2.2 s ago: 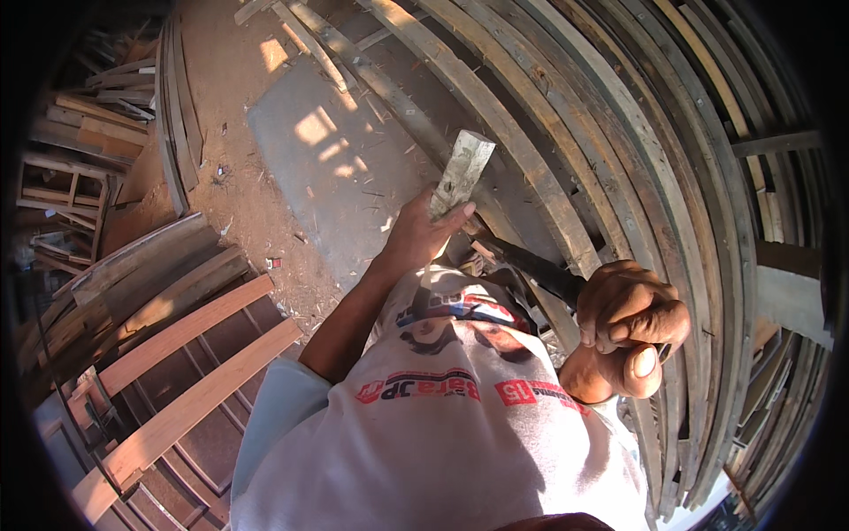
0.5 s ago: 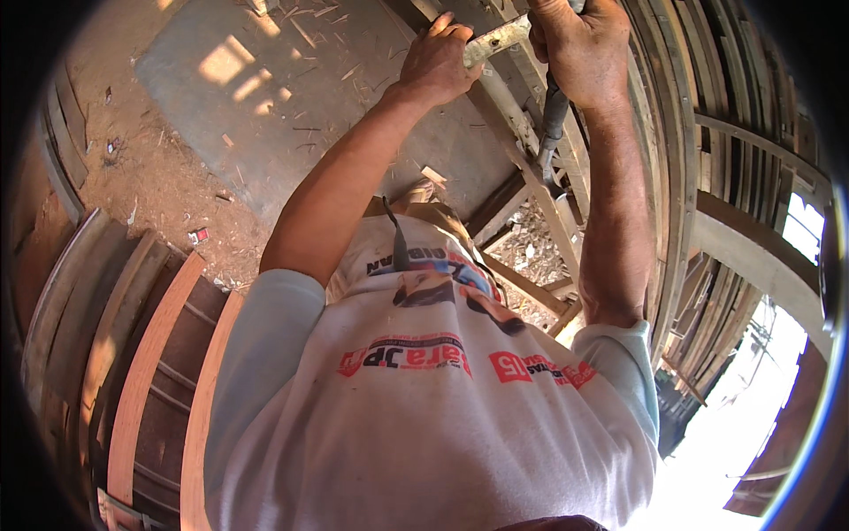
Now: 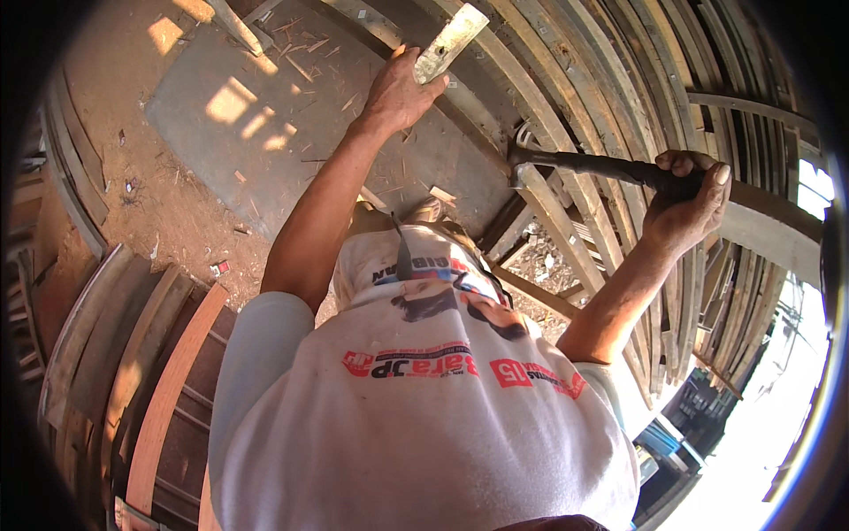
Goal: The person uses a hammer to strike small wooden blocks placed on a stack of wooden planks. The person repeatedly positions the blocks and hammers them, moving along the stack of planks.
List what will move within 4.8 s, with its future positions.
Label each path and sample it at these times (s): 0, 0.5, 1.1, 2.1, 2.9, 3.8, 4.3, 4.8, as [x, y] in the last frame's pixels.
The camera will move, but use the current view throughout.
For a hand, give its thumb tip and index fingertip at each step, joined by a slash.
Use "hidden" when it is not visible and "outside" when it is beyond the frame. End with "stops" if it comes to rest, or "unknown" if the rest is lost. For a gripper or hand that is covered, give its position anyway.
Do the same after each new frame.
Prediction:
claw hammer with black wrapped handle: [604, 167] [576, 232] [573, 173] [565, 148] [567, 163] [537, 188] [543, 173] [552, 194]
small pale wooden block: [448, 45] [480, 174] [443, 48] [440, 61] [481, 86] [431, 53] [436, 47] [430, 56]
long narrow wooden plank with nails: [480, 122] [458, 109] [458, 109] [469, 121] [486, 136] [459, 102] [453, 97] [460, 102]
left hand: [447, 82]/[426, 56] [496, 189]/[496, 179] [465, 75]/[450, 65] [461, 97]/[449, 88] [481, 115]/[469, 100] [402, 66]/[406, 38] [403, 57]/[410, 29] [391, 67]/[402, 39]
right hand: [721, 173]/[690, 160] [623, 312]/[628, 295] [636, 226]/[619, 214] [655, 186]/[646, 184] [618, 215]/[625, 190] [542, 220]/[555, 217] [562, 199]/[576, 196] [559, 219]/[575, 220]

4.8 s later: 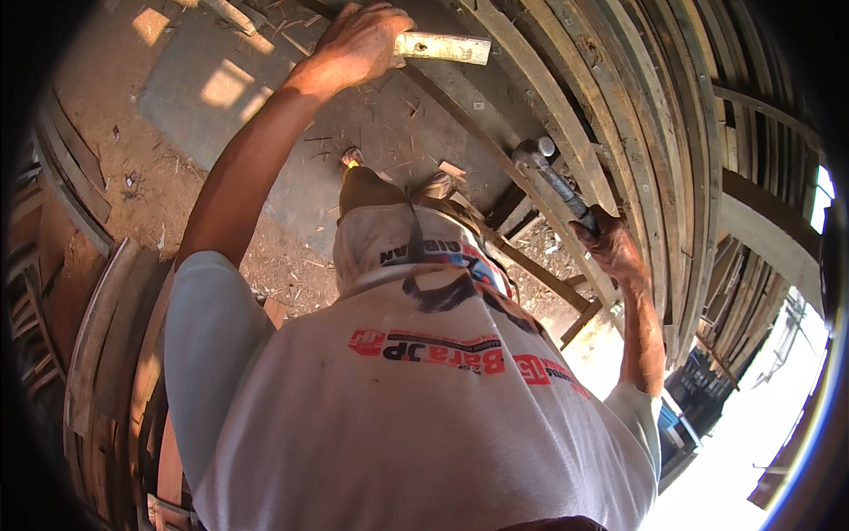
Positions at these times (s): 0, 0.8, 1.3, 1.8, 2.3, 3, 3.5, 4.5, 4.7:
claw hammer with black wrapped handle: [568, 196] [654, 215] [640, 190] [651, 173] [623, 171] [619, 191] [545, 71] [674, 206] [662, 245]
small pale wooden block: [439, 48] [431, 37] [438, 34] outside [501, 1] stops
long narrow wooden plank with nails: [475, 109] [481, 108] [480, 110] [489, 110] [489, 110] [455, 95] [468, 105] [580, 151] [580, 151]
left hand: [395, 60]/[406, 28] [395, 54]/[400, 19] [400, 54]/[403, 24] [503, 17]/outside outside outside [364, 1]/[357, 17] [515, 224]/[512, 218] [487, 210]/[486, 179]
right hand: [572, 224]/[589, 224] [664, 247]/[646, 181] [681, 178]/[672, 161] [741, 202]/[716, 177] [711, 199]/[685, 172] [744, 209]/[701, 191] outside [766, 238]/[738, 219] [735, 303]/[720, 269]

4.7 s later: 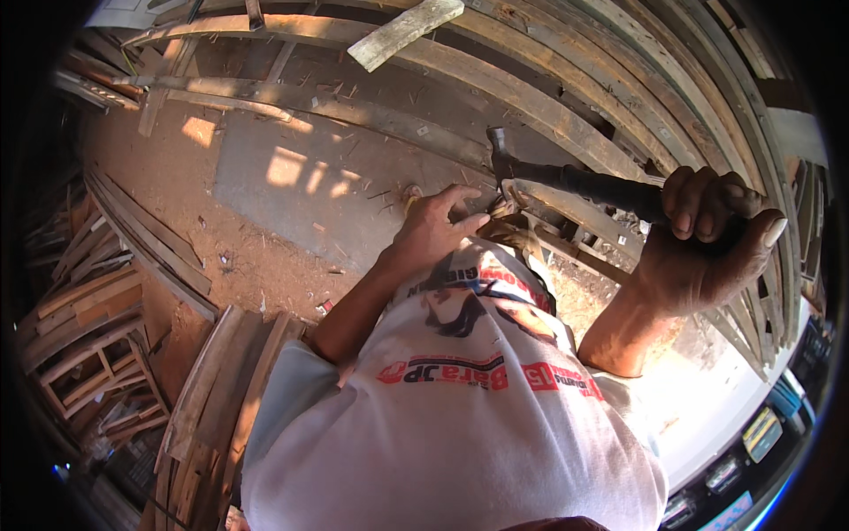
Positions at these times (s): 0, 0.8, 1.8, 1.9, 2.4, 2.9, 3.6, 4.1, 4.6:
claw hammer with black wrapped handle: [617, 191] [482, 310] [532, 262] [554, 289] [528, 255] [489, 245] [482, 271] [510, 362] [539, 293]
long narrow wooden plank with nails: [418, 133] [418, 133] [446, 143] [446, 143] [450, 148] [452, 151] [457, 153] [470, 146] [463, 138]
left hand: [481, 225]/[476, 195] [478, 284]/[491, 287] [440, 161]/[452, 131] [441, 160]/[451, 132] [439, 160]/[450, 135] [439, 162]/[450, 141] [444, 163]/[456, 138] [443, 163]/[467, 128] [442, 162]/[475, 125]
right hand: [777, 237]/[725, 187] [464, 372]/[476, 333] [479, 245]/[482, 257] [494, 249]/[502, 254] [483, 246]/[485, 260] [470, 240]/[470, 260] [469, 263]/[461, 276] [501, 354]/[543, 304] [605, 282]/[606, 282]

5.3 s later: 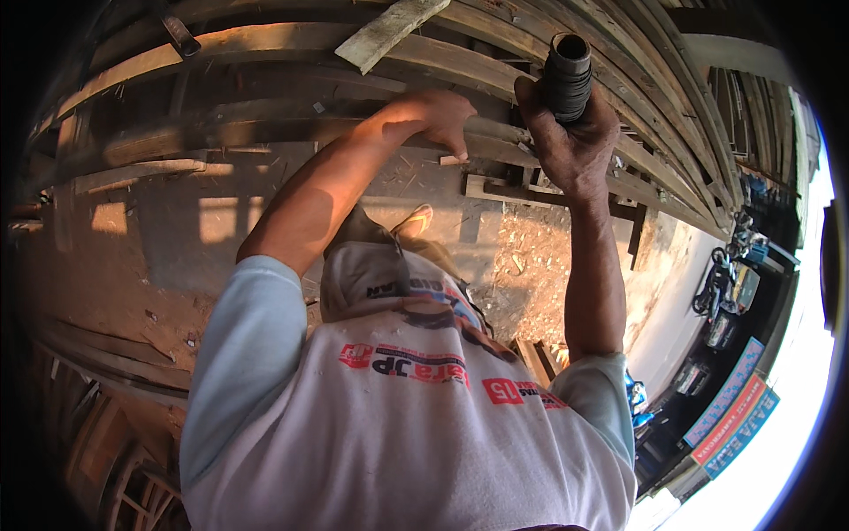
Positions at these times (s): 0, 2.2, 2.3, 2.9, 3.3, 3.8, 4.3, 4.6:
claw hammer with black wrapped handle: [565, 86] [622, 196] [627, 200] [634, 264] [636, 293] [612, 286] [563, 275] [532, 240]
long narrow wooden plank with nails: [405, 131] [398, 135] [398, 131] [469, 136] [469, 136] [469, 136] [374, 118] [373, 123]
left hand: [456, 156]/[470, 121] [457, 162]/[462, 124] [457, 160]/[462, 123] [498, 203]/[519, 173] [499, 225]/[495, 219] [523, 229]/[528, 204] [443, 157]/[439, 119] [454, 163]/[451, 131]
right hand: [521, 88]/[536, 83] [639, 144]/[639, 163] [642, 163]/[642, 181] [687, 291]/[670, 290] [663, 304]/[648, 301] [658, 294]/[643, 297] [597, 246]/[586, 263] [560, 215]/[558, 233]

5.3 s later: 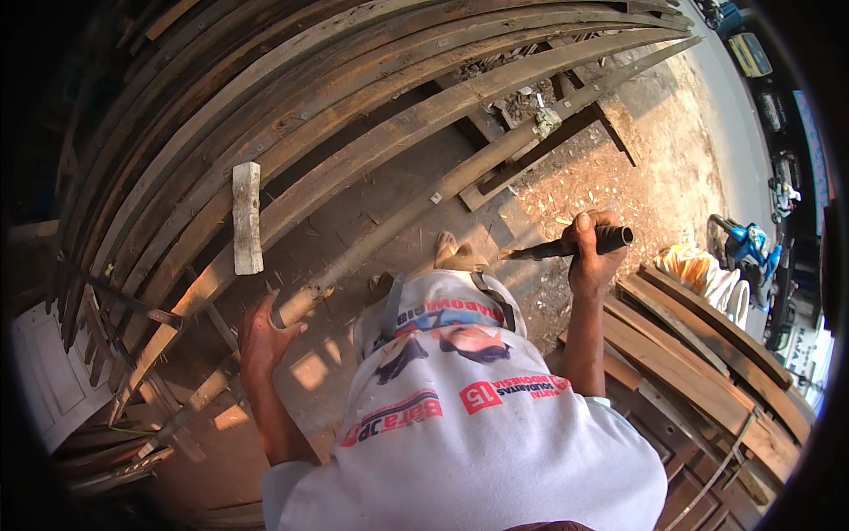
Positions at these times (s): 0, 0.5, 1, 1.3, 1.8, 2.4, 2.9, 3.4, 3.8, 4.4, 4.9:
claw hammer with black wrapped handle: [560, 247] [631, 115] [627, 95] [621, 85] [638, 64] [652, 59] [660, 82] [659, 111] [659, 117] [662, 118] [657, 126]
long narrow wooden plank with nails: [385, 232] [434, 193] [442, 193] [446, 193] [471, 161] [484, 142] [478, 163] [471, 165] [471, 165] [530, 121] [546, 107]
left hand: [304, 324]/[278, 292] [425, 225]/[394, 200] [426, 224]/[392, 207] [423, 226]/[396, 210] [439, 210]/[411, 179] [461, 183]/[434, 160] [476, 183]/[443, 160] [536, 169]/[534, 160] [556, 177]/[551, 197] [525, 130]/[511, 106] [515, 120]/[508, 115]
right hand: [580, 218]/[584, 229] [626, 98]/[628, 105] [682, 86]/[664, 92] [668, 60]/[653, 71] [642, 28]/[633, 52] [638, 46]/[642, 64] [691, 64]/[683, 75] [729, 108]/[707, 108] [698, 119]/[679, 118] [647, 92]/[656, 103] [646, 103]/[656, 113]

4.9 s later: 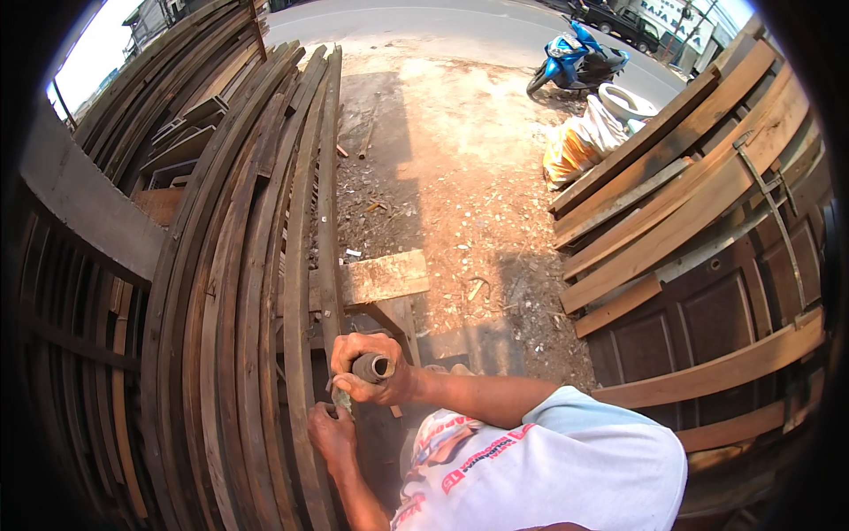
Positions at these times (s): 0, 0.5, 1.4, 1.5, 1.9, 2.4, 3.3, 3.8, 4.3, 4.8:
claw hammer with black wrapped handle: [365, 372] [356, 373] [376, 343] [374, 344] [377, 335] [374, 331] [290, 446] [309, 467] [277, 421] [285, 415]
long narrow wooden plank with nails: [336, 378] [332, 367] [334, 352] [334, 352] [334, 352] [334, 352] [376, 448] [380, 451] [379, 448] [383, 443]
left hand: [340, 409]/[333, 412] [351, 408]/[334, 401] [331, 405]/[332, 411] [301, 408]/[308, 413] [290, 419]/[298, 426] [296, 418]/[298, 424] [380, 452]/[354, 452] stops
right hand: [335, 381]/[348, 371] [327, 385]/[342, 372] [354, 352]/[367, 343] [350, 354]/[363, 346] [358, 349]/[369, 337] [355, 344]/[367, 334] [286, 467]/[285, 454] [313, 488]/[304, 473] [247, 414]/[261, 398] [245, 407]/[261, 400]

